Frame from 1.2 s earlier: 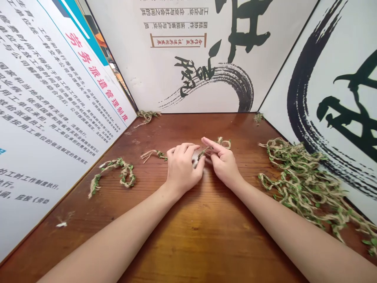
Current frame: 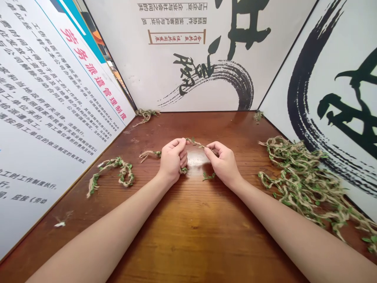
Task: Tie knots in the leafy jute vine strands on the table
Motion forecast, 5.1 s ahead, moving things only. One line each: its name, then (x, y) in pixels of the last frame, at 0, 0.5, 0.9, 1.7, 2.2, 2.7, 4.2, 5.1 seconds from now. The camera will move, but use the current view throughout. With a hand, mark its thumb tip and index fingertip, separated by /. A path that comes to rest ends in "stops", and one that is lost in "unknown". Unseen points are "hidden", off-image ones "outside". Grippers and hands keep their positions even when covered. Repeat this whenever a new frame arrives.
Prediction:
leafy jute vine strand: (187, 149) (192, 154) (191, 154) (192, 159) (192, 149) (192, 149) (195, 152) (197, 151)
left hand: (190, 138)/(188, 144) (207, 152)/(198, 149) (204, 149)/(200, 149) (203, 149)/(196, 149) (206, 154)/(201, 154) (205, 153)/(203, 152) (205, 155)/(197, 153) (202, 153)/(197, 151)
right hand: (205, 149)/(205, 153) (199, 152)/(198, 154) (200, 151)/(198, 152) (195, 162)/(196, 159) (199, 152)/(200, 152) (201, 153)/(202, 147) (210, 148)/(209, 144) (215, 145)/(214, 136)

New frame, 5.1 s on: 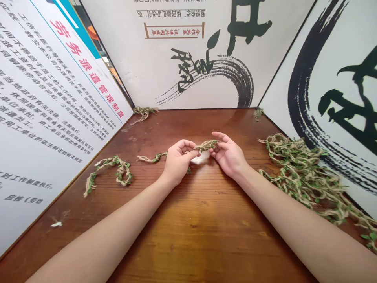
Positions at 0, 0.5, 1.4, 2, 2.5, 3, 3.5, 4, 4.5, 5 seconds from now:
leafy jute vine strand: (196, 149) (196, 150) (197, 151) (195, 147) (190, 145) (181, 151) (178, 151) (177, 152) (185, 153) (192, 145)
left hand: (201, 151)/(196, 149) (201, 152)/(197, 150) (203, 151)/(198, 150) (195, 147)/(193, 143) (187, 144)/(186, 141) (203, 156)/(198, 133) (201, 154)/(203, 155) (200, 151)/(202, 156) (199, 151)/(199, 161) (197, 144)/(199, 148)
right hand: (214, 143)/(213, 134) (212, 138)/(214, 136) (208, 142)/(209, 135) (212, 141)/(217, 134) (213, 140)/(219, 136) (205, 142)/(205, 137) (213, 139)/(216, 133) (206, 156)/(201, 133) (207, 147)/(200, 144) (205, 145)/(203, 149)

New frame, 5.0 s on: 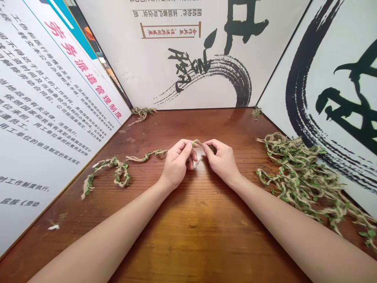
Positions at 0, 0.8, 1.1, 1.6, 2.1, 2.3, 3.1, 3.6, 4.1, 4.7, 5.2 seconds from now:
leafy jute vine strand: (190, 145) (191, 147) (191, 149) (190, 151) (191, 152) (192, 153) (197, 152) (196, 153) (197, 151) (198, 154) (197, 155)
left hand: (194, 144)/(197, 148) (198, 147)/(196, 148) (198, 150)/(195, 149) (198, 150)/(191, 150) (199, 151)/(191, 150) (202, 154)/(193, 153) (202, 155)/(199, 155) (200, 153)/(196, 153) stops
right hand: (203, 145)/(201, 149) (198, 147)/(196, 151) (206, 140)/(206, 139) (195, 154)/(199, 151) (194, 154)/(197, 153) (194, 155)/(197, 153) (198, 152)/(200, 144) (198, 153)/(199, 146) (205, 149)/(206, 140) (206, 149)/(204, 139) (206, 157)/(202, 139)

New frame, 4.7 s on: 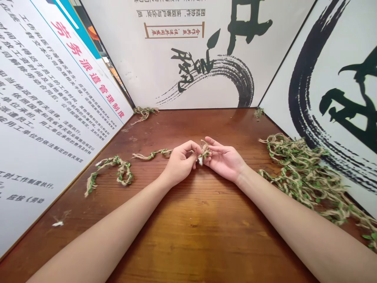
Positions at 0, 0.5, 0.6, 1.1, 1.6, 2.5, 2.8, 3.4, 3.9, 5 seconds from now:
left hand: (201, 154)/(200, 155) (202, 153)/(198, 155) (202, 154)/(198, 155) (204, 154)/(197, 156) (202, 157)/(199, 158) (201, 154)/(202, 146) (200, 154)/(203, 150) (197, 155)/(202, 154) (193, 153)/(198, 151) unknown
right hand: (208, 149)/(207, 139) (209, 156)/(204, 138) (209, 161)/(204, 140) (204, 155)/(200, 144) (205, 152)/(203, 141) (211, 142)/(215, 139) (214, 141)/(217, 139) (219, 140)/(222, 138) (222, 140)/(225, 134) (173, 171)/(173, 174)

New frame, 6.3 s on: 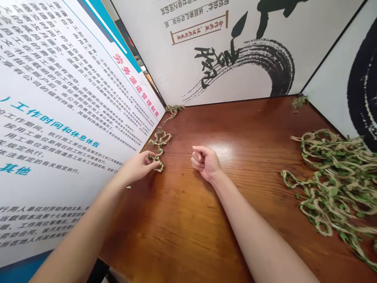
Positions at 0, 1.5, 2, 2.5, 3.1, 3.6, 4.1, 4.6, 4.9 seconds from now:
leafy jute vine strand: (158, 148) (156, 140) stops
leafy jute vine strand: hidden hidden (338, 179) (304, 119) (192, 128) (185, 141) (190, 136) (195, 141) (193, 135)
left hand: (160, 163)/(156, 159) (302, 186)/(314, 192) (351, 176)/(339, 175) (338, 83)/(327, 96) (183, 111)/(188, 111) (159, 121)/(158, 120) (182, 106)/(180, 109) (221, 136)/(222, 133) (208, 135)/(208, 140)

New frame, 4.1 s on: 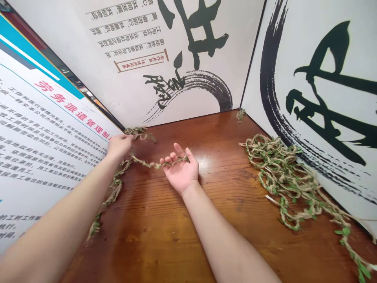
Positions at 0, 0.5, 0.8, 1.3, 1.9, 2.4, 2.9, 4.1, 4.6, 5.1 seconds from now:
leafy jute vine strand: (147, 164) (154, 169) (152, 162) (151, 169) (153, 166) (148, 160) (148, 167) (142, 164) (144, 164) (142, 157)
left hand: (136, 134)/(134, 137) (179, 158)/(181, 154) (169, 158)/(170, 163) (176, 163)/(180, 154) (178, 163)/(182, 165) (162, 160)/(164, 156) (173, 159)/(178, 156) (167, 164)/(168, 170) (170, 162)/(173, 163) (165, 155)/(171, 158)
right hand: (185, 148)/(176, 145) (182, 147)/(179, 140) (190, 149)/(180, 146) (180, 150)/(172, 149) (198, 147)/(187, 146) (194, 145)/(182, 147) (181, 146)/(172, 148) (159, 164)/(154, 155) (178, 164)/(169, 157) (169, 157)/(172, 161)

